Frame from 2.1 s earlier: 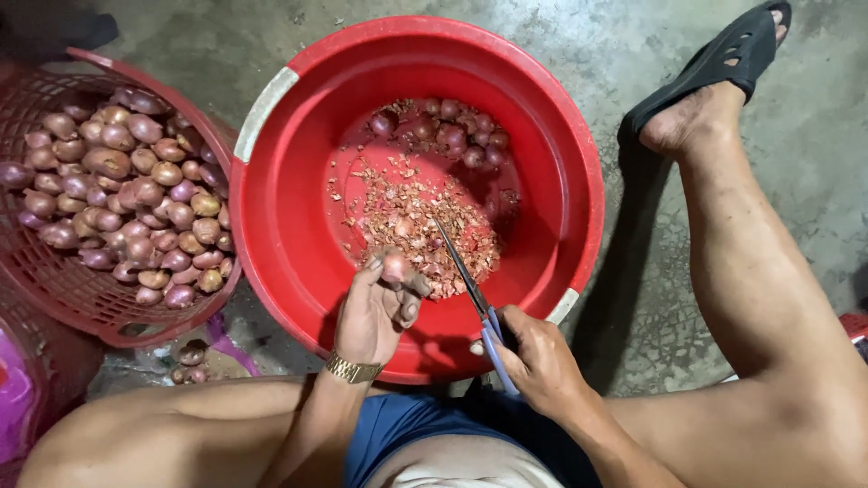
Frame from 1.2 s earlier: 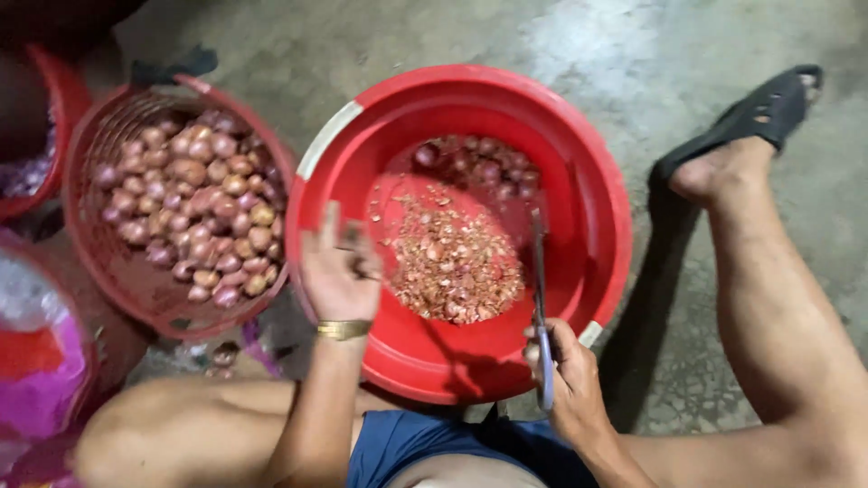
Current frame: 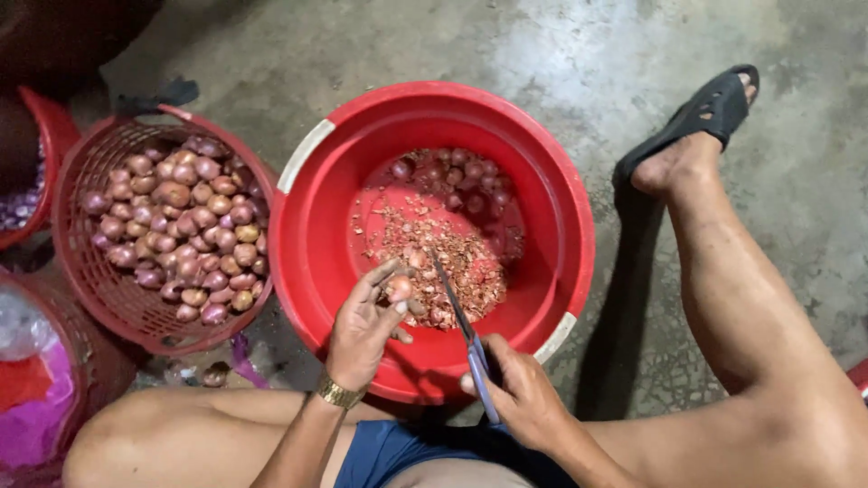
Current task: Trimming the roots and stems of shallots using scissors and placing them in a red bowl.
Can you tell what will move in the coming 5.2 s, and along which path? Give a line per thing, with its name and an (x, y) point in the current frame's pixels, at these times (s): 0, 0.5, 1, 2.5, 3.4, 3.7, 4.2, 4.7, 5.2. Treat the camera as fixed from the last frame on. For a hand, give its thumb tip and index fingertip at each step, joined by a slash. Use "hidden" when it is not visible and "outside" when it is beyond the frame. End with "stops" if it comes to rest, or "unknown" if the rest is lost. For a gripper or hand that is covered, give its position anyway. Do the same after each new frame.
scissors with lavender handles: (471, 338) (446, 327) (451, 329) (459, 335) (463, 327) (463, 328) (460, 326) (463, 338) (464, 332)
reddish-brown shallot: (397, 289) (400, 299) (409, 302) (405, 292) (420, 298) (407, 292) (399, 282) (412, 290) (413, 290)
left hand: (406, 308)/(394, 258) (416, 318)/(404, 277) (423, 319)/(412, 317) (414, 306)/(407, 275) (401, 310)/(418, 276) (405, 306)/(403, 272) (406, 301)/(392, 268) (423, 312)/(401, 281) (425, 312)/(401, 280)
right hand: (466, 384)/(474, 364) (447, 377)/(474, 321) (451, 370)/(480, 352) (458, 365)/(481, 367) (462, 361)/(482, 354) (465, 358)/(478, 356) (445, 380)/(485, 351) (455, 367)/(479, 371) (463, 362)/(483, 363)

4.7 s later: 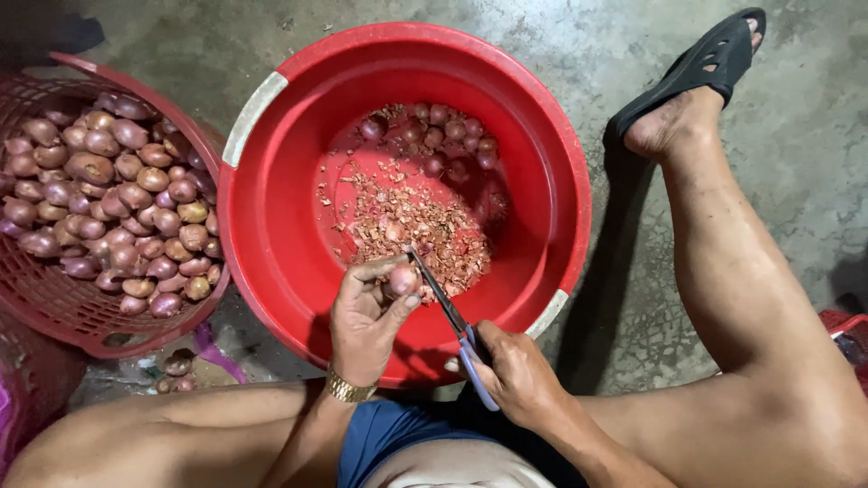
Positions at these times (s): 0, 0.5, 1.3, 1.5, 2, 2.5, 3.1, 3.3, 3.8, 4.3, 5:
scissors with lavender handles: (460, 328) (460, 322) (460, 319) (460, 320) (462, 325) (465, 326) (462, 334) (465, 328) (458, 327) (471, 319) (484, 312)
reddish-brown shallot: (403, 279) (404, 278) (388, 264) (395, 265) (412, 286) (400, 280) (414, 291) (406, 285) (404, 284) (213, 253) hidden
pink-purple shallot: (457, 172) (457, 172) (457, 172) (457, 172) (457, 172) (457, 172) (457, 172) (457, 172) (457, 172) (457, 172) (428, 215)
left hand: (416, 303)/(391, 269) (418, 301)/(390, 267) (384, 282)/(376, 240) (393, 288)/(387, 241) (416, 308)/(403, 271) (405, 294)/(388, 264) (421, 312)/(406, 278) (408, 299)/(393, 266) (398, 294)/(396, 265) (179, 251)/(206, 217) (464, 196)/(465, 195)
right hand: (453, 361)/(478, 362) (461, 355)/(482, 354) (448, 378)/(488, 351) (449, 378)/(488, 349) (453, 374)/(476, 352) (453, 381)/(479, 351) (453, 366)/(480, 371) (460, 360)/(476, 365) (462, 355)/(474, 359) (464, 348)/(473, 342) (483, 350)/(499, 350)

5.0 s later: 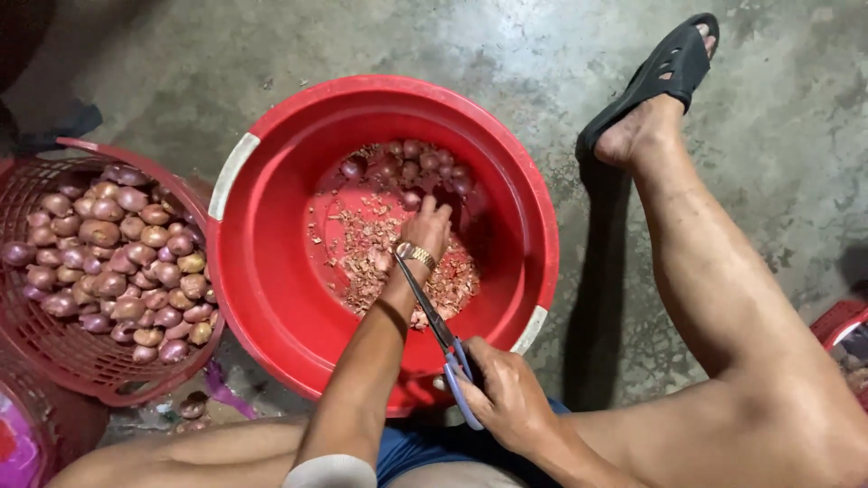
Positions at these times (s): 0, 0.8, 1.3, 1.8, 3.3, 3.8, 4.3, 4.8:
scissors with lavender handles: (446, 340) (407, 359) (410, 353) (418, 365) (432, 348) (420, 354) (428, 350) (439, 357)
pink-purple shallot: (395, 246) (352, 312) (366, 317) (371, 325) (372, 316) (368, 316) (377, 320) (328, 294)
left hand: (443, 221)/(444, 221) (337, 322)/(335, 295) (361, 337)/(365, 303) (371, 330)/(378, 308) (378, 334)/(361, 302) (367, 335)/(358, 303) (368, 332)/(370, 302) (322, 299)/(315, 281)
right hand: (447, 379)/(464, 377) (402, 426)/(425, 359) (408, 425)/(433, 350) (414, 414)/(442, 396) (438, 383)/(453, 381) (411, 420)/(448, 361) (424, 395)/(455, 380) (430, 400)/(455, 376)

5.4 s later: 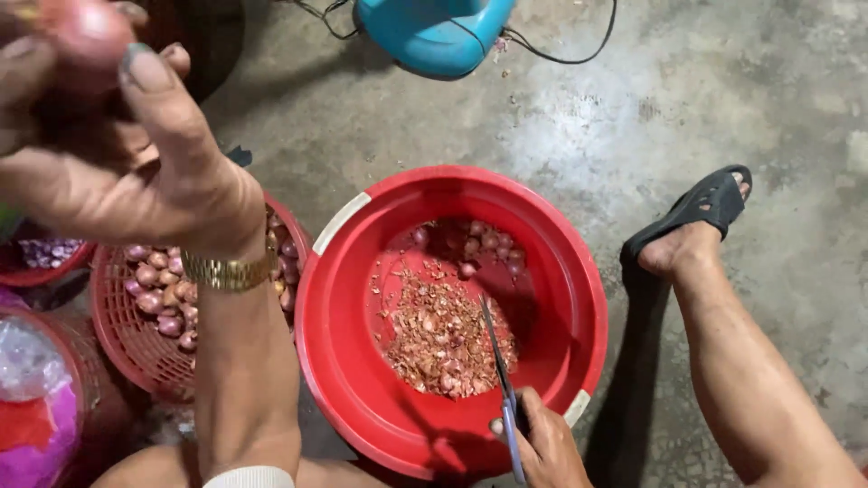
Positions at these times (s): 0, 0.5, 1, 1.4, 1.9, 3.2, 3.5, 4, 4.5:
scissors with lavender handles: (507, 393) (512, 387) (491, 395) (475, 392) (479, 389) (481, 388) (489, 384) (486, 391) (479, 382)
pink-purple shallot: (84, 41) (212, 75) (421, 338) (424, 350) (438, 357) (441, 350) (432, 341) (437, 354) (434, 352)
left hand: (124, 78)/(35, 68) (214, 109)/(193, 82) (431, 353)/(425, 315) (425, 370)/(418, 335) (440, 376)/(427, 347) (452, 366)/(433, 343) (424, 347)/(431, 320) (430, 352)/(440, 342) (422, 343)/(430, 345)
right hand: (496, 425)/(509, 418) (497, 427)/(506, 408) (485, 441)/(490, 408) (467, 458)/(492, 390) (479, 431)/(497, 419) (484, 422)/(504, 429) (479, 435)/(505, 404) (484, 431)/(510, 420) (487, 427)/(502, 403)

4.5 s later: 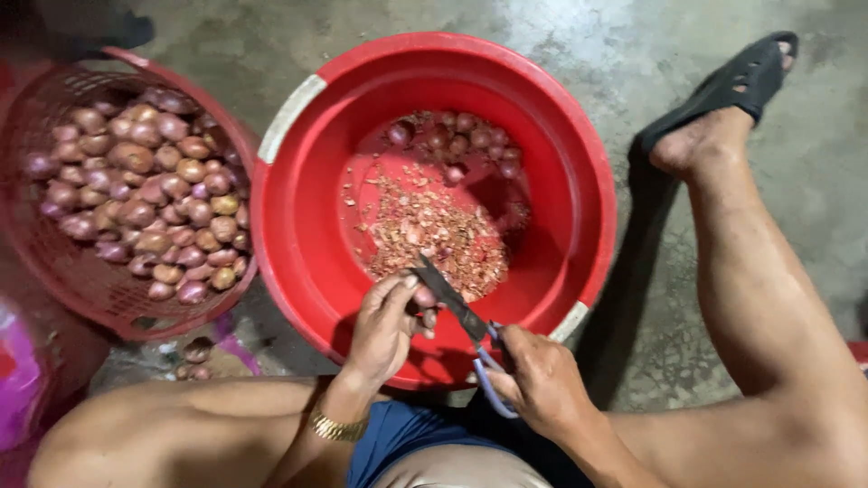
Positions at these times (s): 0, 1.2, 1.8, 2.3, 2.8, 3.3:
scissors with lavender handles: (473, 325) (545, 301) (478, 327) (473, 325) (499, 318) (486, 320)
small purple shallot: (454, 174) (478, 194) (430, 267) (431, 288) (431, 268) (448, 274)
left hand: (409, 283)/(419, 286) (474, 207)/(477, 188) (433, 283)/(429, 248) (441, 305)/(441, 288) (430, 287)/(427, 246) (442, 296)/(436, 266)
right hand: (482, 373)/(498, 347) (520, 339)/(528, 331) (469, 386)/(498, 341) (472, 378)/(500, 341) (489, 363)/(512, 357) (476, 377)/(501, 333)

